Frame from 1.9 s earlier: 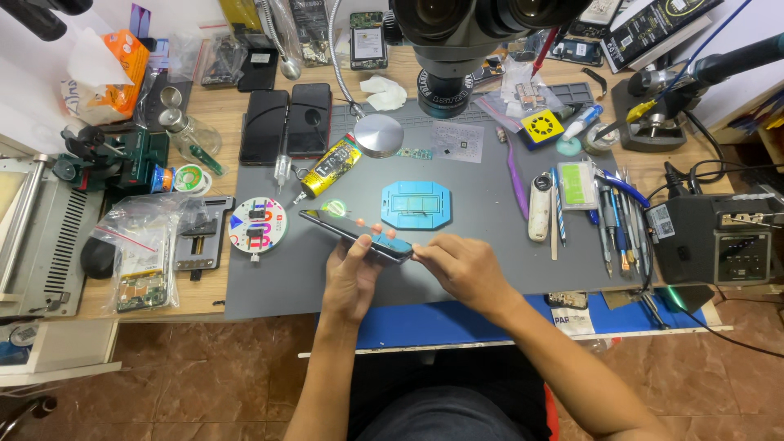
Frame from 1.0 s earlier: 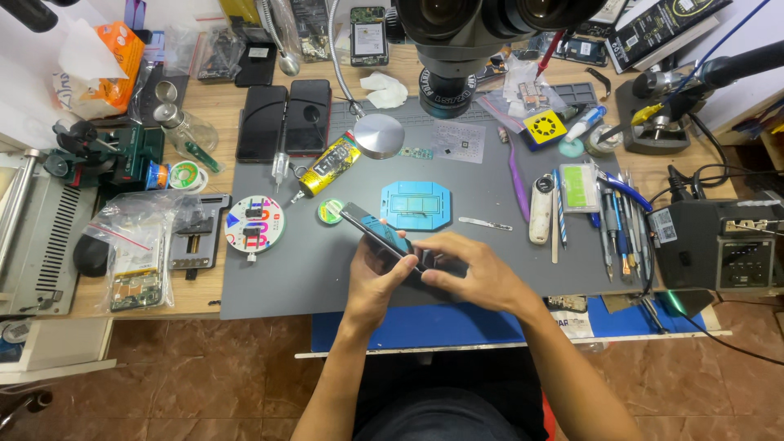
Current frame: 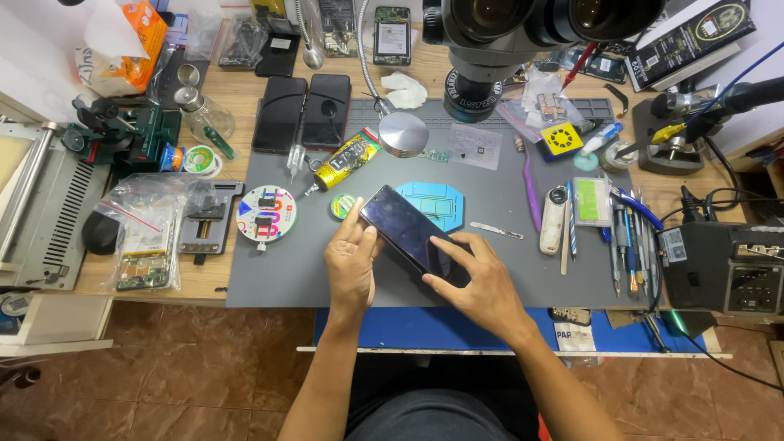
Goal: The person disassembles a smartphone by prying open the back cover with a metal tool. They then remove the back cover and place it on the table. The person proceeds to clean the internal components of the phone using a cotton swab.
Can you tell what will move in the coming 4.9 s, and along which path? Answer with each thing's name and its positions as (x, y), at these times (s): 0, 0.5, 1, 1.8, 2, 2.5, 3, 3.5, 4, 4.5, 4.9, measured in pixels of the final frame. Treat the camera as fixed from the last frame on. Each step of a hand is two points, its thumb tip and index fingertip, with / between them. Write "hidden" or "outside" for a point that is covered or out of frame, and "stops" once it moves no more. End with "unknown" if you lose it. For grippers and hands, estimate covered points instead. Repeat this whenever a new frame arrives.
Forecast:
smartphone body: (413, 236) (410, 238) (412, 239) (407, 239) (398, 240) (379, 234) (384, 233) (385, 239) (393, 245) (405, 247) (405, 244)
thin metal pry tool: (497, 230) (497, 230) (497, 230) (497, 230) (497, 230) (497, 230) (497, 230) (495, 229) (492, 211) (466, 215) (453, 219)
left hand: (376, 230)/(361, 198) (367, 230)/(358, 205) (364, 228)/(360, 203) (393, 239)/(355, 192) (384, 237)/(365, 202) (405, 235)/(340, 204) (407, 240)/(348, 195) (402, 249)/(348, 197) (409, 255)/(358, 211) (435, 260)/(368, 207) (436, 265)/(364, 207)
right hand: (426, 281)/(431, 239) (424, 279)/(429, 243) (423, 282)/(428, 243) (421, 280)/(425, 236) (405, 281)/(426, 235) (394, 293)/(403, 261) (423, 272)/(408, 252) (498, 231)/(501, 224) (494, 223)/(483, 220) (458, 215)/(448, 197) (442, 216)/(432, 205)

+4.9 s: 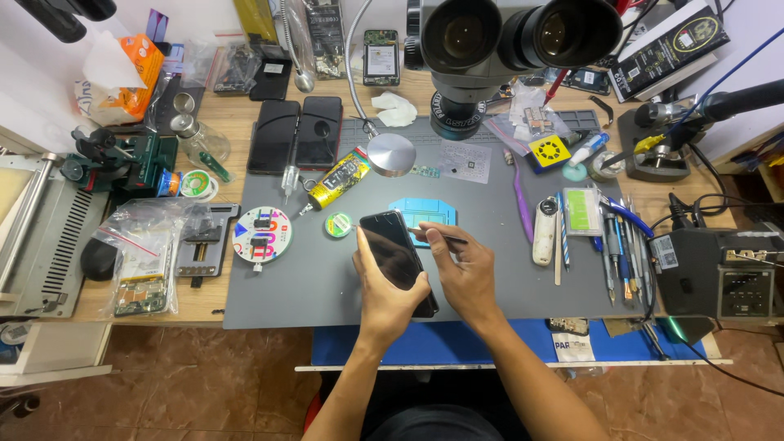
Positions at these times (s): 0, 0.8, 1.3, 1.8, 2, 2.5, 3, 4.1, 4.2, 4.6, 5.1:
smartphone body: (397, 261) (387, 257) (397, 252) (399, 253) (397, 253) (405, 250) (385, 258) (362, 258) (363, 261) (365, 265) (369, 266)
lavender phone back cover: hidden hidden hidden hidden hidden hidden (397, 254) (408, 236) (419, 233) (485, 232) (482, 234)
thin metal pry tool: (441, 235) (439, 227) (469, 224) (465, 225) (450, 227) (461, 208) (487, 215) (484, 225) (484, 225) hidden hidden
left hand: (428, 281)/(356, 226) (414, 277)/(346, 220) (411, 287)/(367, 212) (412, 288)/(367, 215) (412, 286)/(367, 214) (418, 288)/(377, 216) (397, 266)/(363, 220) (370, 262)/(367, 238) (377, 266)/(364, 215) (377, 269)/(374, 225) (376, 266)/(382, 233)
right hand: (431, 233)/(421, 222) (423, 227)/(414, 222) (459, 221)/(443, 218) (454, 224)/(441, 222) (438, 234)/(429, 222) (452, 208)/(441, 209) (485, 218)/(496, 202) (441, 262)/(435, 242) (454, 260)/(448, 241) (517, 254)/(514, 240) (509, 251)/(511, 242)

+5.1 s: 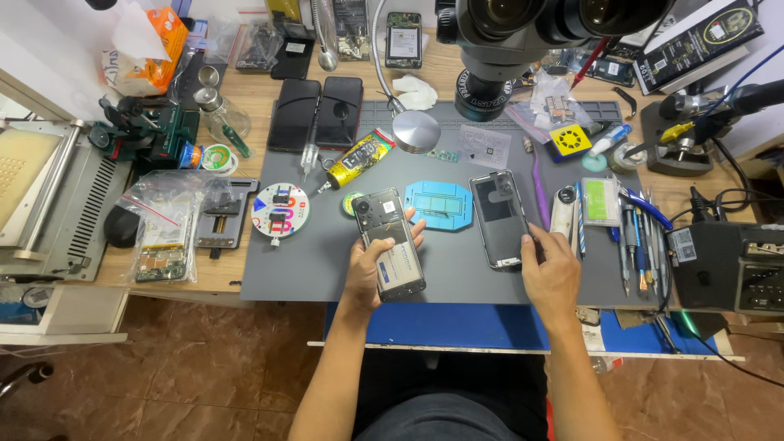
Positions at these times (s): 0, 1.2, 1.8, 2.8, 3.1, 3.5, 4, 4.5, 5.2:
smartphone body: (388, 243) (394, 246) (394, 249) (386, 248) (390, 246) (386, 247) (419, 221) stops
lavender phone back cover: (501, 219) (501, 218) (514, 212) (506, 210) (506, 209) (506, 209) (506, 209) (502, 207) (470, 202)
left hand: (395, 243)/(402, 211) (369, 221)/(413, 212) (385, 237)/(406, 215) (377, 235)/(401, 216) (383, 232)/(406, 214) (392, 230)/(378, 212) (420, 200)/(403, 181) (411, 211)/(392, 186) (377, 213)/(373, 194)
right hand: (528, 236)/(530, 228) (535, 237)/(534, 223) (550, 235)/(549, 221) (546, 221)/(543, 211) (494, 225)/(497, 213) (446, 222)/(446, 207) (517, 203)/(519, 204) (488, 222)/(499, 218) (499, 206)/(495, 209)

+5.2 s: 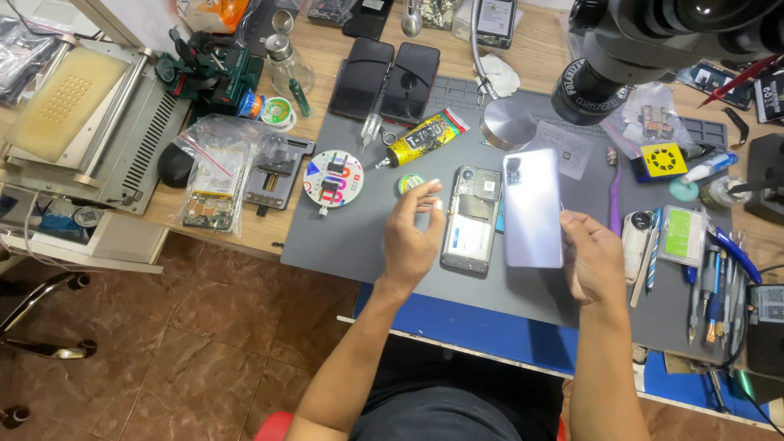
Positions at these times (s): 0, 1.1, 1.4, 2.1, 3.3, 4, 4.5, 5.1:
lavender phone back cover: (533, 208) (525, 217) (525, 217) (525, 217) (525, 217) (525, 217) (524, 214) (571, 218)
thin metal pry tool: hidden (539, 217) (569, 226) (581, 228) stops
clear zip bag with red seal: (227, 149) (228, 152) (319, 136) (443, 201) (453, 194) (454, 195) (453, 192) (444, 169)
left hand: (436, 204)/(436, 182) (209, 155)/(210, 152) (275, 160)/(259, 138) (454, 235)/(457, 228) (420, 204)/(424, 188) (433, 222)/(432, 203) (433, 221)/(434, 203) (422, 189)/(420, 171)
right hand: (565, 218)/(559, 220) (548, 225)/(542, 216) (564, 224)/(567, 212) (458, 249)/(459, 236) (558, 226)/(571, 215) (559, 233)/(551, 229) (506, 254)/(557, 219) (568, 260)/(625, 221)

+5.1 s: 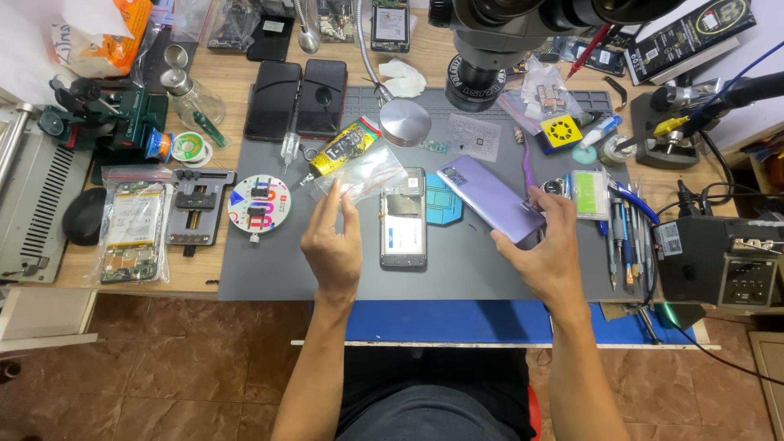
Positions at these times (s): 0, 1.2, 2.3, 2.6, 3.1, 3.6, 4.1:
smartphone body: (403, 218) (403, 218) (403, 218) (403, 218) (403, 218) (400, 215) (360, 237)
lavender phone back cover: (491, 198) (414, 198) (410, 201) (393, 244) (296, 225) stops
clear zip bag with red seal: (361, 175) (409, 200) (407, 201) (392, 239) (291, 217) stops
left hand: (345, 197)/(338, 181) (414, 240)/(418, 216) (418, 243)/(411, 212) (405, 252)/(368, 196) (277, 205)/(243, 184) (375, 235)/(360, 211) (356, 238)/(349, 214)
right hand: (494, 239)/(534, 192) (440, 230)/(461, 189) (438, 218)/(438, 218) (447, 226)/(450, 220) (399, 246)/(436, 207) (407, 230)/(414, 212) (414, 229)/(432, 184)

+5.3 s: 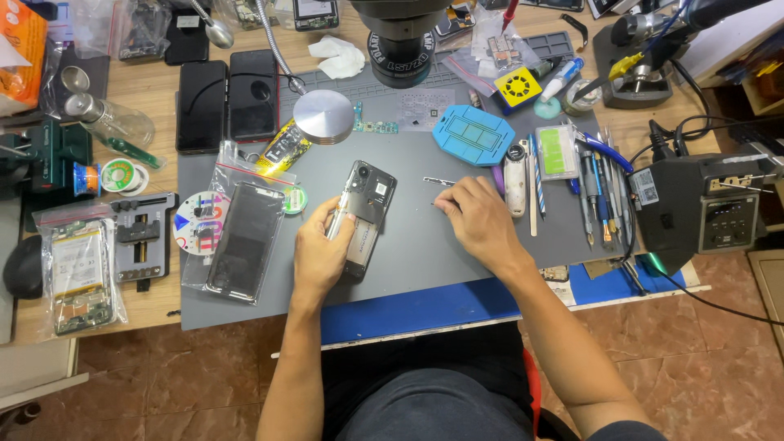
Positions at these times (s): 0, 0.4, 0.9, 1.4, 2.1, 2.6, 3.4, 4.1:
smartphone body: (360, 218) (358, 219) (357, 221) (356, 220) (387, 219) (397, 213) (366, 212) (335, 216)
gray precision screwdriver: (616, 202) (616, 202) (616, 202) (616, 202) (616, 202) (614, 202) (503, 189) (423, 207)
left hand: (351, 216)/(344, 197) (350, 217)/(341, 197) (352, 219)/(342, 196) (354, 219)/(342, 195) (367, 222)/(365, 194) (381, 249)/(341, 194) (382, 246)/(354, 204) (375, 241)/(364, 214)
right hand: (439, 202)/(444, 206) (452, 194)/(445, 197) (447, 196)/(445, 187) (428, 199)/(427, 198) (458, 214)/(460, 216) (600, 201)/(603, 191) (499, 193)/(515, 143) (431, 198)/(426, 201)

